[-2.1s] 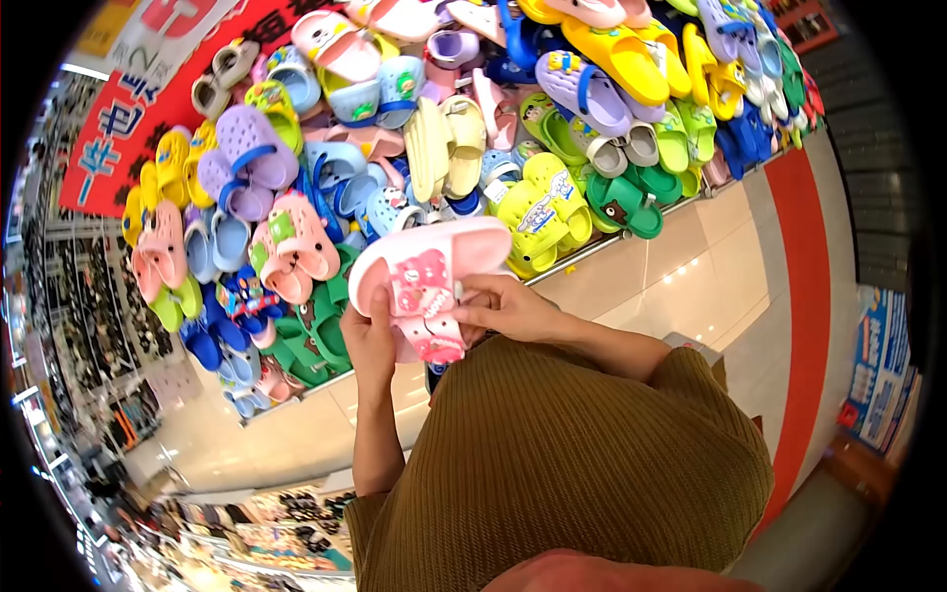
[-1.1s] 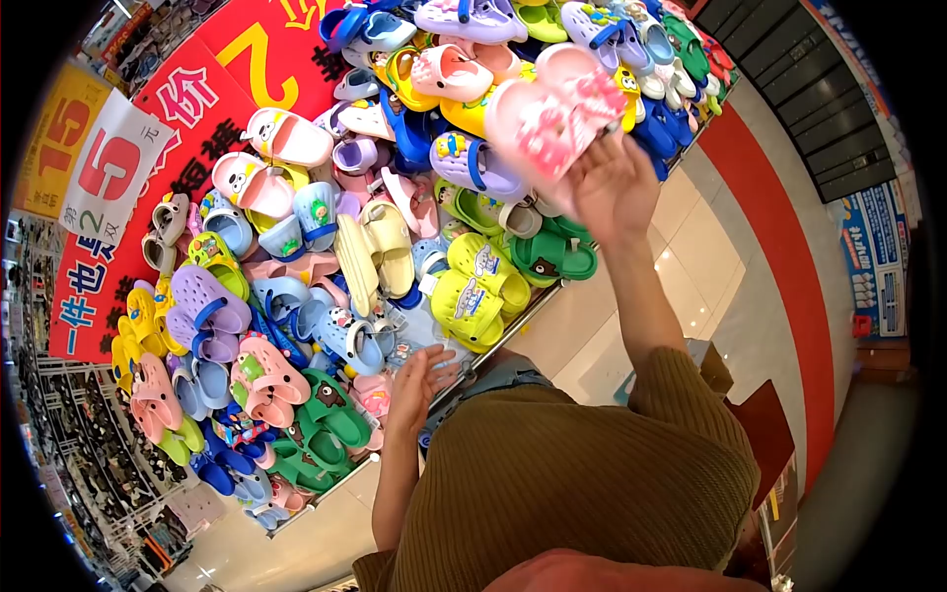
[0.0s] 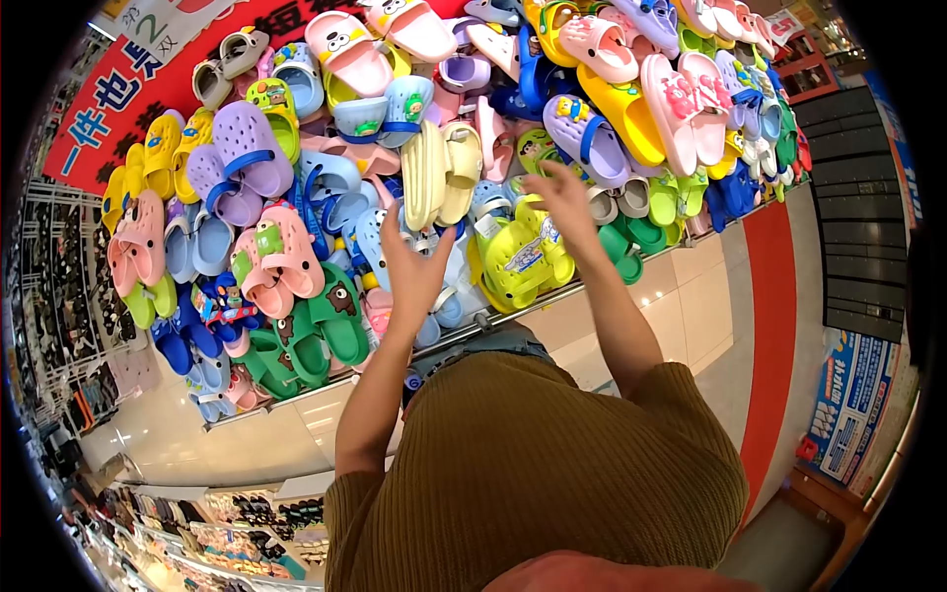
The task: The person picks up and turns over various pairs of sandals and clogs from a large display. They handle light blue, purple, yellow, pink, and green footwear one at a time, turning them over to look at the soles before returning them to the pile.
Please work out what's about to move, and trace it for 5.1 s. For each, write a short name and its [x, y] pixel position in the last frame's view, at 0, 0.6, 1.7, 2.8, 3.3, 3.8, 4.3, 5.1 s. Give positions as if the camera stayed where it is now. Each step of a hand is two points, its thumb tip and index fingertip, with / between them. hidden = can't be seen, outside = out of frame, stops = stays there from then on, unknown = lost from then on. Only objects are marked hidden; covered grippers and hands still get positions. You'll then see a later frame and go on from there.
pale yellow slides: [441, 172] [430, 172] [389, 313] [377, 344] [380, 344] [349, 317] [401, 262] [472, 152]
left hand: [451, 234]/[399, 206] [425, 235]/[398, 198] [319, 358]/[329, 326] [323, 361]/[336, 344] [323, 354]/[333, 348] [293, 341]/[295, 331] [296, 296]/[321, 267] [400, 328]/[402, 319]
right hand: [531, 179]/[537, 166] [462, 155]/[441, 157] [416, 295]/[412, 302] [425, 343]/[429, 329] [412, 301]/[407, 299] [417, 334]/[410, 286] [427, 273]/[419, 248] [471, 151]/[486, 150]

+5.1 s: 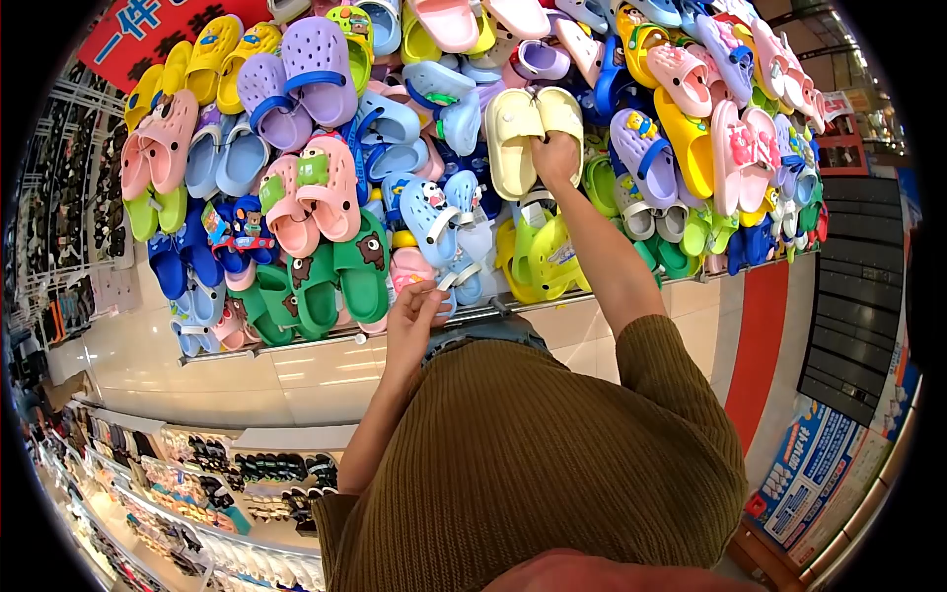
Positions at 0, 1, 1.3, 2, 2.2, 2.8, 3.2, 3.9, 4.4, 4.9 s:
pale yellow slides: [533, 139] [618, 262] [627, 257] [616, 232] [621, 226] [529, 127] [511, 133] [503, 140] stops
pink dinosaur slides: hidden [533, 123] [531, 121] [545, 81] [499, 48] [269, 66] [209, 175] [232, 188] [264, 243] [365, 255]
pink dinosaur slides: hidden hidden hidden [526, 71] [453, 70] [221, 118] [246, 156] [256, 223] [249, 166] [238, 192]
left hand: [435, 293]/[436, 285] [540, 136]/[515, 125] [557, 125]/[527, 106] [521, 62]/[496, 47] [455, 40]/[445, 26] [138, 160]/[147, 125] [152, 238]/[154, 210] [185, 244]/[168, 222] [218, 274]/[228, 249] [347, 279]/[346, 258]
right hand: [532, 137]/[545, 140] [615, 283]/[625, 268] [620, 282]/[631, 265] [609, 256]/[621, 235] [612, 241]/[621, 222] [535, 131]/[544, 133] [501, 144]/[512, 124] [320, 213]/[330, 183] [310, 242]/[318, 193] [418, 263]/[405, 244]

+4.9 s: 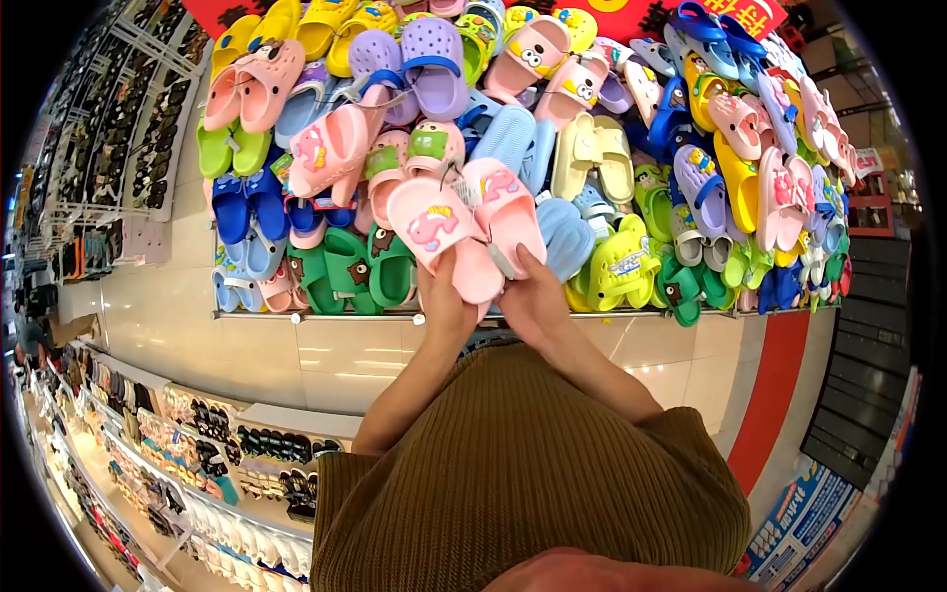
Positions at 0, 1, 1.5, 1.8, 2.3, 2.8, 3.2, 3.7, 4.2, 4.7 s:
pink dinosaur slides: [466, 226] [510, 275] [495, 304] [494, 294] [535, 258] [607, 170] [612, 155] stops
pink clogs with green frog decoration: [414, 158] [414, 158] [414, 158] [414, 158] [414, 158] [414, 158] [414, 158] [414, 158] [418, 169] [483, 190]
left hand: [445, 246]/[442, 229] [457, 247]/[469, 228] [458, 277]/[462, 264] [461, 266]/[467, 250] [515, 216]/[524, 215] [550, 186]/[551, 190] [484, 247]/[478, 237] [392, 194]/[364, 188] [403, 186]/[393, 171] [494, 254]/[455, 210]
right hand: [521, 241]/[504, 225] [576, 253]/[560, 251] [560, 273]/[538, 276] [555, 266]/[538, 270] [545, 285]/[568, 227] [626, 174]/[634, 149] [620, 158]/[625, 135] [616, 174]/[631, 149] [449, 194]/[460, 202] [535, 203]/[535, 191]

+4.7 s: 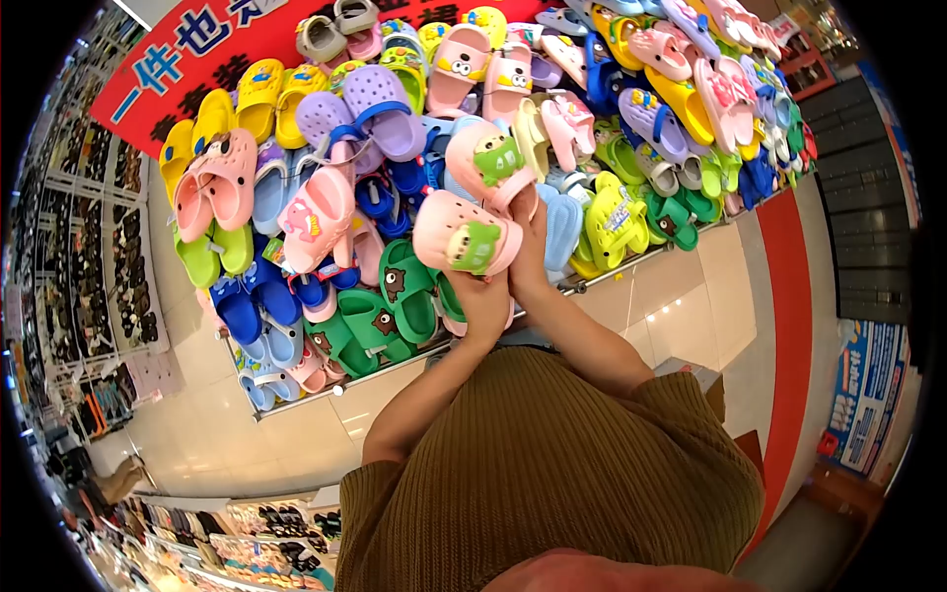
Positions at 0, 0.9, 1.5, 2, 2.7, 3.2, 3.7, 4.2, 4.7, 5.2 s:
pink dinosaur slides: [320, 216] [320, 216] [320, 216] [320, 216] [320, 216] [320, 216] [320, 216] [325, 211] [401, 193] [415, 199]
pink clogs with green frog decoration: [476, 200] [488, 264] [475, 279] [469, 292] [480, 303] [597, 127] [592, 145] stops
left hand: [507, 254]/[455, 229] [439, 239]/[442, 226] [422, 254]/[437, 253] [449, 271]/[440, 259] [460, 285]/[450, 270] [449, 291]/[442, 275] [376, 291]/[361, 292] [352, 221]/[322, 210] [404, 233]/[392, 225] [375, 222]/[364, 205]
right hand: [526, 194]/[519, 184] [526, 237]/[534, 215] [498, 292]/[499, 277] [486, 306]/[474, 290] [491, 316]/[484, 302] [606, 134]/[610, 122] [599, 147]/[602, 146] [581, 181]/[587, 159] [418, 241]/[420, 207] [432, 239]/[447, 198]

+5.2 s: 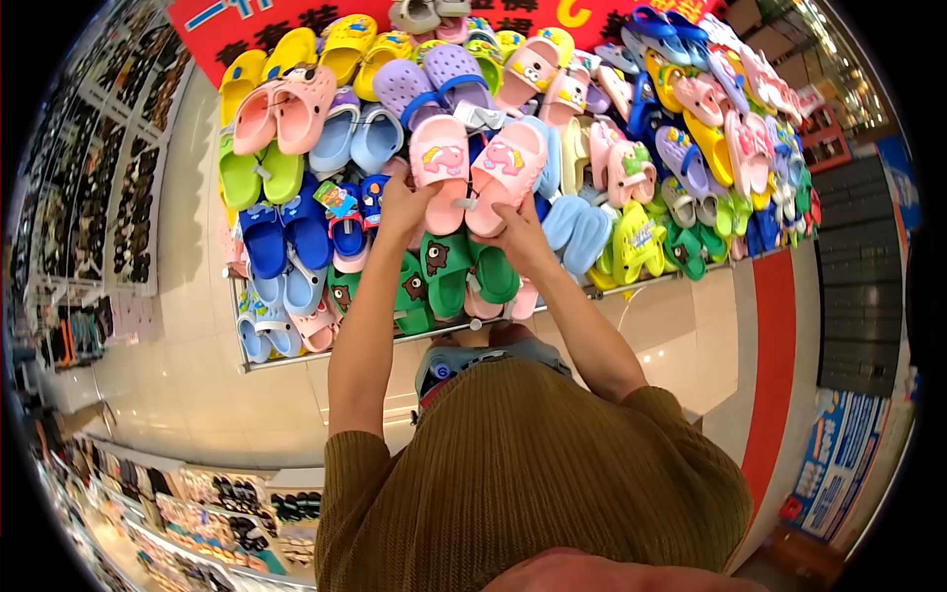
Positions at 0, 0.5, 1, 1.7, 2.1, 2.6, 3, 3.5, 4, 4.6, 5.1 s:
pink dinosaur slides: [473, 175] [515, 238] [548, 275] [486, 329] [484, 349] [499, 350] [502, 346] [506, 319] [519, 294] [602, 199] [620, 107]
left hand: [439, 181]/[428, 166] [523, 266]/[493, 250] [503, 249]/[510, 253] [437, 315]/[453, 322] [439, 344]/[453, 340] [457, 337]/[474, 340] [467, 328]/[474, 321] [476, 300]/[482, 306] [494, 269]/[497, 277] [541, 241]/[537, 235] [546, 274]/[540, 269]
right hand: [494, 206]/[510, 176] [576, 248]/[559, 238] [611, 271]/[600, 271] [542, 310]/[530, 311] [545, 328]/[527, 337] [556, 327]/[535, 351] [563, 331]/[539, 348] [535, 376]/[537, 331] [548, 319]/[538, 282] [622, 219]/[623, 184] [623, 113]/[628, 90]

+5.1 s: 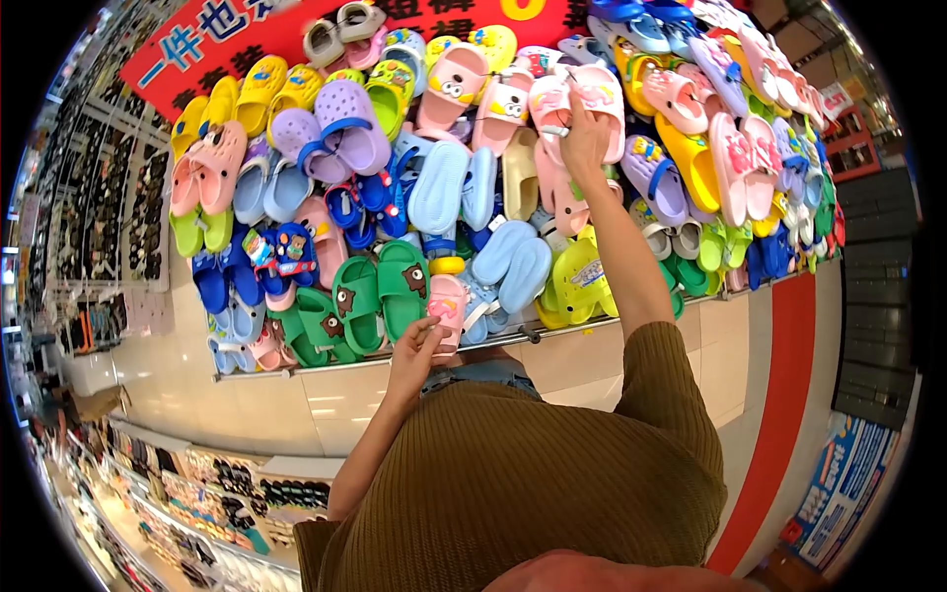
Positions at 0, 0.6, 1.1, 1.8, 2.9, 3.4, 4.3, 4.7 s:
pink dinosaur slides: [577, 112] [568, 121] [558, 120] stops
pink slides with cartoon eyes: [476, 99] [476, 99] [476, 99] [476, 93] [337, 303] [340, 325] [333, 310] [334, 325]
left hand: [436, 330]/[439, 320] [387, 335]/[392, 325] [368, 337]/[376, 329] [367, 327]/[375, 318] [280, 308]/[285, 302] [294, 345]/[311, 344] [306, 347]/[309, 340] [291, 346]/[302, 335]
right hand: [569, 123]/[572, 93] [567, 136]/[563, 100] [507, 119]/[522, 82] [479, 84]/[483, 69] [361, 292]/[366, 281] [362, 299]/[364, 301] [350, 293]/[351, 295] [352, 316]/[354, 304]

